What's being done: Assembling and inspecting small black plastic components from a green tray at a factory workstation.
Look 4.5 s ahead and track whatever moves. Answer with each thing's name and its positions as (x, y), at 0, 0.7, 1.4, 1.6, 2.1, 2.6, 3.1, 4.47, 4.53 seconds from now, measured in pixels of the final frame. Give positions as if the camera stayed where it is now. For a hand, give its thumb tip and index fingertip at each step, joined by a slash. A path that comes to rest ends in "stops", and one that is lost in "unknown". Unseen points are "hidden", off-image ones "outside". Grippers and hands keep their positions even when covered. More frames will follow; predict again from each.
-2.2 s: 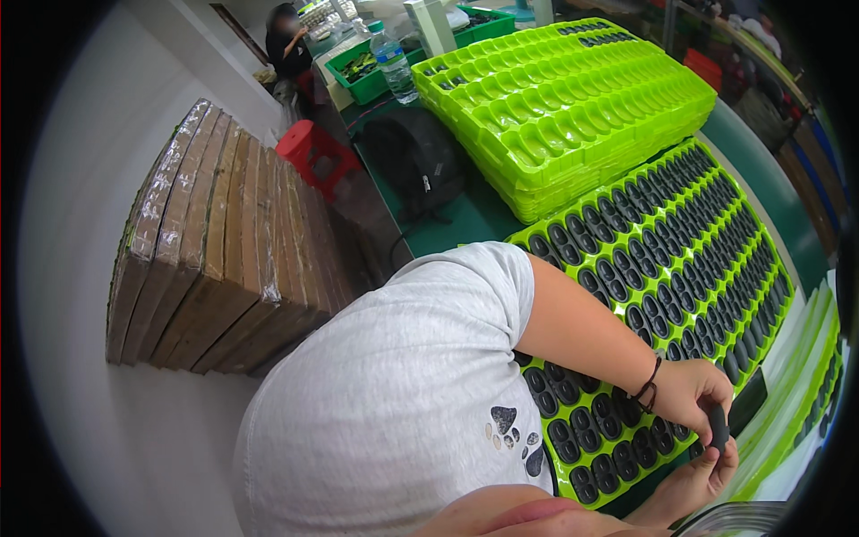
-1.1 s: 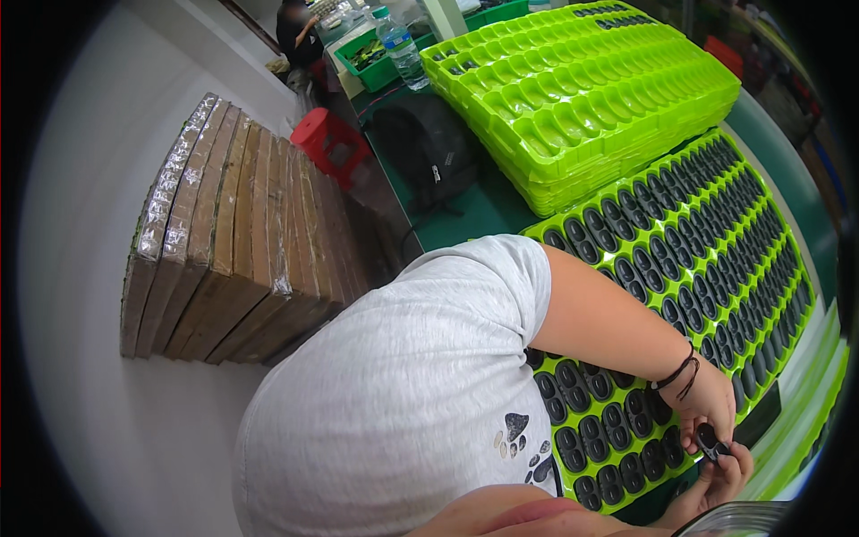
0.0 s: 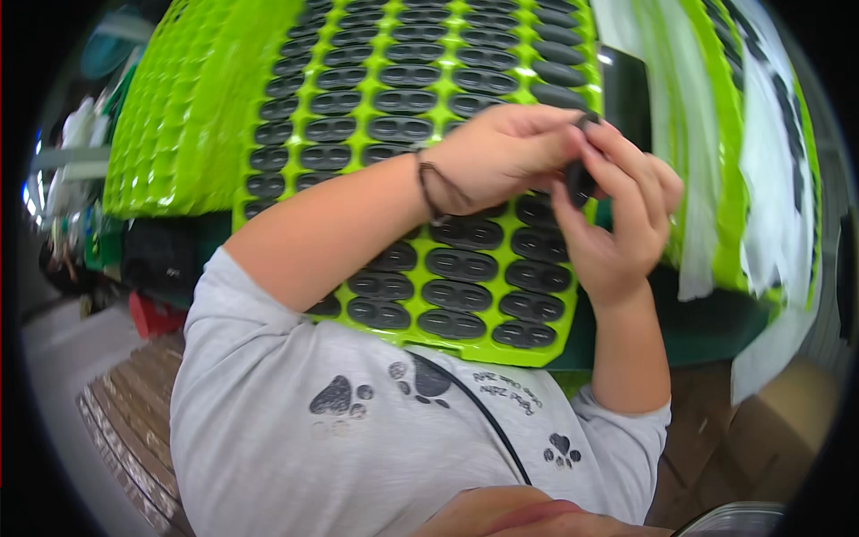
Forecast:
black oval earbud case: (581, 161) (580, 183) (604, 184) (603, 176) (603, 120) (564, 127) stops
black oval case shell: (560, 97) (560, 97) (560, 97) (560, 97) (560, 97) (560, 97) (572, 106) (608, 134) (599, 130)
black two-socket insert: hidden hidden hidden hidden (635, 246) (614, 227) (621, 169) (656, 158) (654, 155)
left hand: (574, 132)/(605, 140) (578, 147)/(607, 166) (571, 197)/(584, 161) (572, 202)/(586, 180) (566, 140)/(594, 132) (542, 116)/(546, 107) (575, 99)/(575, 84) (599, 139)/(618, 87) (594, 139)/(613, 88)
right hand: (568, 179)/(587, 150) (548, 188)/(587, 183) (598, 202)/(623, 179) (607, 195)/(631, 181) (675, 181)/(694, 148) (627, 238)/(627, 222) (649, 171)/(654, 156) (657, 172)/(649, 154) (654, 171)/(643, 156)

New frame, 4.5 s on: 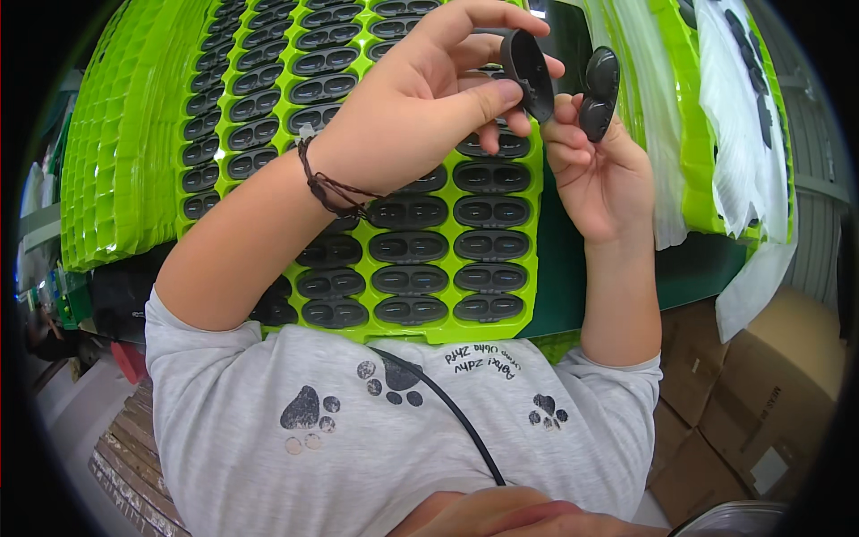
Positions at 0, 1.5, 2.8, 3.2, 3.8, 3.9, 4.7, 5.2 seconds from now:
black oval case shell: (529, 75) (504, 114) (498, 55) (489, 52) stops
black two-socket insert: (599, 94) (507, 112) (498, 54) (489, 51) stops
black oval case shell: (491, 30) (491, 30) (491, 30) (491, 31) (516, 67) (506, 64) (499, 111) (501, 105)
black two-socket insert: hidden hidden hidden (563, 130) (567, 124) (544, 114) (507, 112) (507, 102)
left hand: (523, 85)/(539, 28) (511, 100)/(526, 92) (484, 45)/(476, 37) (492, 40)/(490, 20) (515, 71)/(524, 26) (496, 85)/(511, 25) (491, 100)/(513, 93) (498, 102)/(514, 87)
right hand: (601, 111)/(586, 96) (527, 120)/(530, 109) (574, 166)/(573, 148) (570, 132)/(573, 105) (587, 130)/(580, 106) (559, 121)/(546, 97) (510, 123)/(526, 114) (529, 111)/(538, 103)

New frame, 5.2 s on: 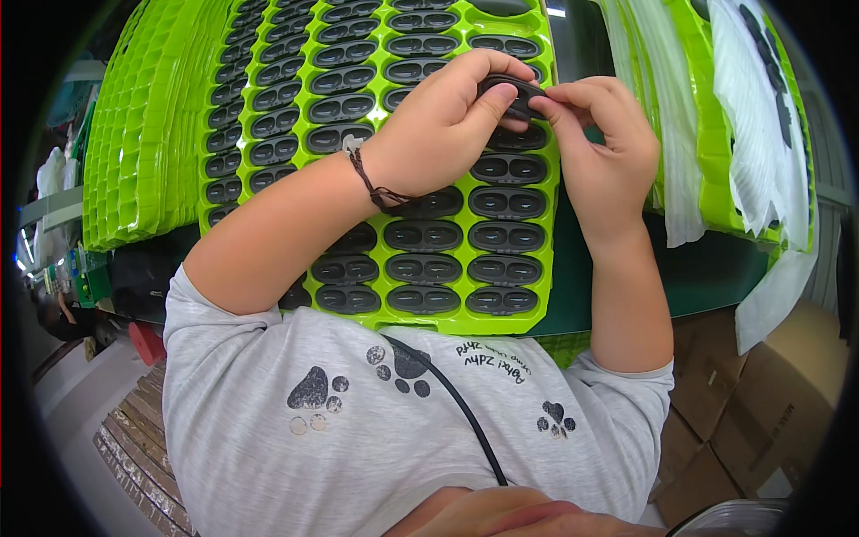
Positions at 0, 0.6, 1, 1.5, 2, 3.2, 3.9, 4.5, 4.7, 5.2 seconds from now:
black oval case shell: (514, 97) (525, 90) (523, 94) (517, 104) (514, 109) (503, 21) stops
black two-socket insert: (518, 93) (531, 85) (525, 89) (519, 101) (516, 107) (504, 19) stops
left hand: (512, 94)/(529, 80) (520, 100)/(529, 72) (516, 100)/(533, 76) (511, 93)/(525, 84) (512, 96)/(531, 87) (428, 50)/(433, 34) (103, 283)/(102, 273) (95, 230)/(97, 219) stops
right hand: (544, 104)/(552, 95) (562, 91)/(572, 86) (546, 102)/(555, 92) (535, 111)/(537, 98) (536, 109)/(545, 107) (564, 65)/(593, 60) (606, 45)/(626, 34) (502, 82)/(503, 54) (548, 97)/(550, 72) (623, 158)/(621, 142)

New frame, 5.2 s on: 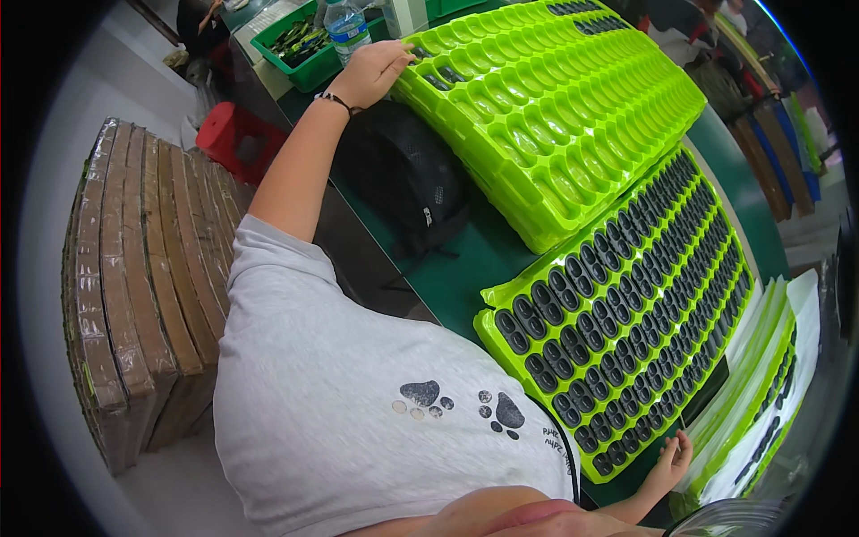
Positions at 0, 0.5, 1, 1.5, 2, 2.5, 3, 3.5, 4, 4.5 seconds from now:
small bunch of black oval parts: (438, 71) (438, 71) (438, 71) (438, 71) (438, 71) (438, 71) (438, 71) (449, 80) (454, 73) (411, 50)
left hand: (405, 62)/(409, 54) (403, 52)/(410, 42) (389, 43)/(399, 36) (384, 38)/(393, 32) (389, 47)/(399, 45) (397, 58)/(409, 53) (429, 90)/(434, 82) (440, 75)/(450, 69) (449, 71)/(462, 65) (404, 54)/(411, 55)
right hand: (675, 442)/(679, 434) (660, 449)/(664, 445) (655, 445)/(659, 442) (660, 434)/(674, 431) (659, 433)/(671, 428) (658, 434)/(666, 429) (665, 439)/(670, 433) (714, 448)/(720, 437) (707, 396)/(708, 388) (698, 401)/(697, 395)

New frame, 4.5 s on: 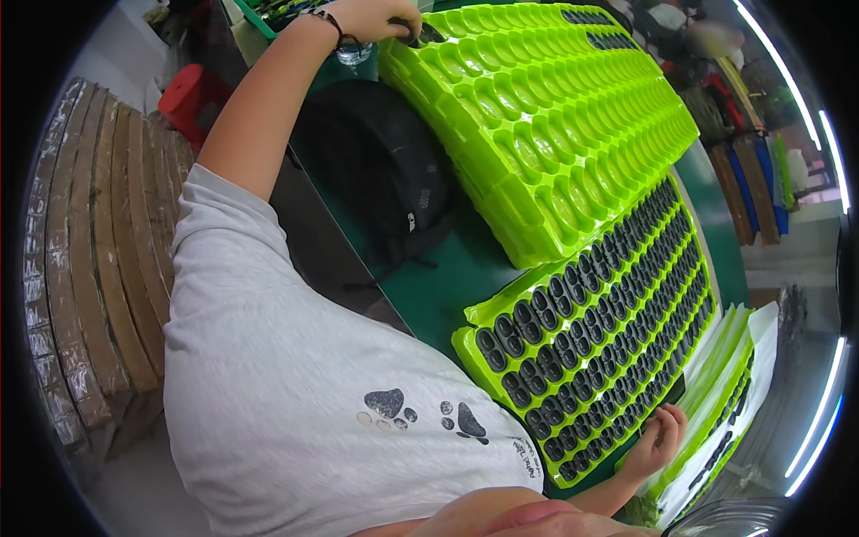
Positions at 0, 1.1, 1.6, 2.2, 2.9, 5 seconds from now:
mostly empty green plastic tray: (564, 102) (564, 102) (564, 102) (569, 104) (575, 85) (541, 210)
small bunch of black oval parts: (419, 31) (421, 29) (439, 5) hidden hidden (271, 189)
group of black two-socket inserts: (600, 30) (600, 30) (600, 30) (600, 30) (607, 29) (658, 151)
left hand: (410, 34)/(417, 36) (414, 28)/(434, 23) (441, 12)/(448, 6) (438, 25)/(422, 8) outside (329, 189)/(290, 174)
right hand: (660, 420)/(659, 414) (642, 431)/(643, 425) (648, 420)/(649, 416) (602, 183)/(609, 186) (638, 161)/(640, 162) (592, 409)/(570, 388)

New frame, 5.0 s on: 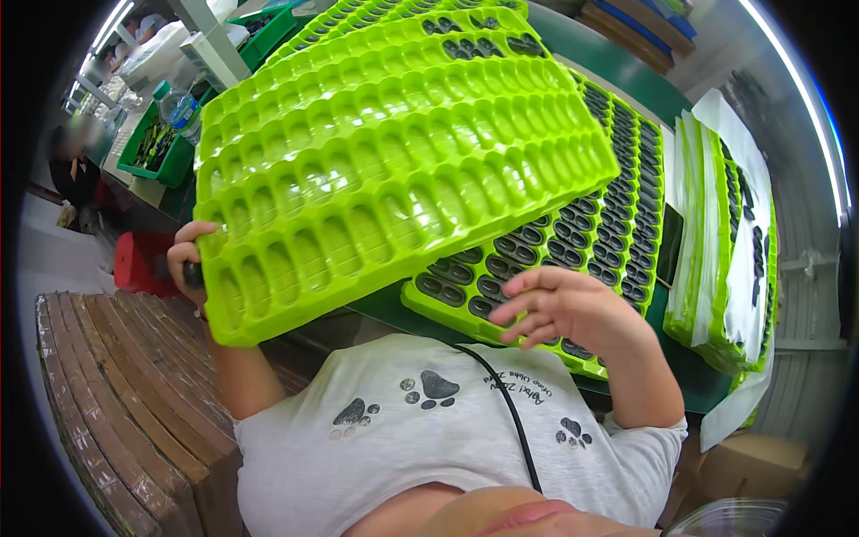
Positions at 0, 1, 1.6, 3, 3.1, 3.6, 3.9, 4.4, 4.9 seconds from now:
mostly empty green plastic tray: (389, 154) (387, 153) (371, 175) (359, 170) (371, 165) (389, 158) (387, 157) (383, 179) (357, 194)
small bunch of black oval parts: (193, 274) hidden hidden hidden hidden (261, 239) (149, 344) hidden hidden
group of black two-socket inserts: (476, 38) (483, 64) (482, 69) (484, 72) (499, 80) (529, 126) (509, 112) (519, 153) (522, 142)
left hand: (230, 250)/(203, 258) (313, 288)/(302, 261) (364, 284)/(355, 257) (296, 305)/(335, 283) (274, 280)/(311, 283) (228, 203)/(249, 177) (123, 325)/(167, 176) (109, 507)/(58, 399) (92, 438)/(68, 371)
right hand: (551, 280)/(519, 276) (559, 54)/(563, 57) (554, 55)/(563, 53) (549, 63)/(562, 74) (570, 84)/(579, 91) (585, 156)/(585, 159) (561, 148)/(568, 137) (544, 142)/(534, 144) (540, 147)/(548, 127)

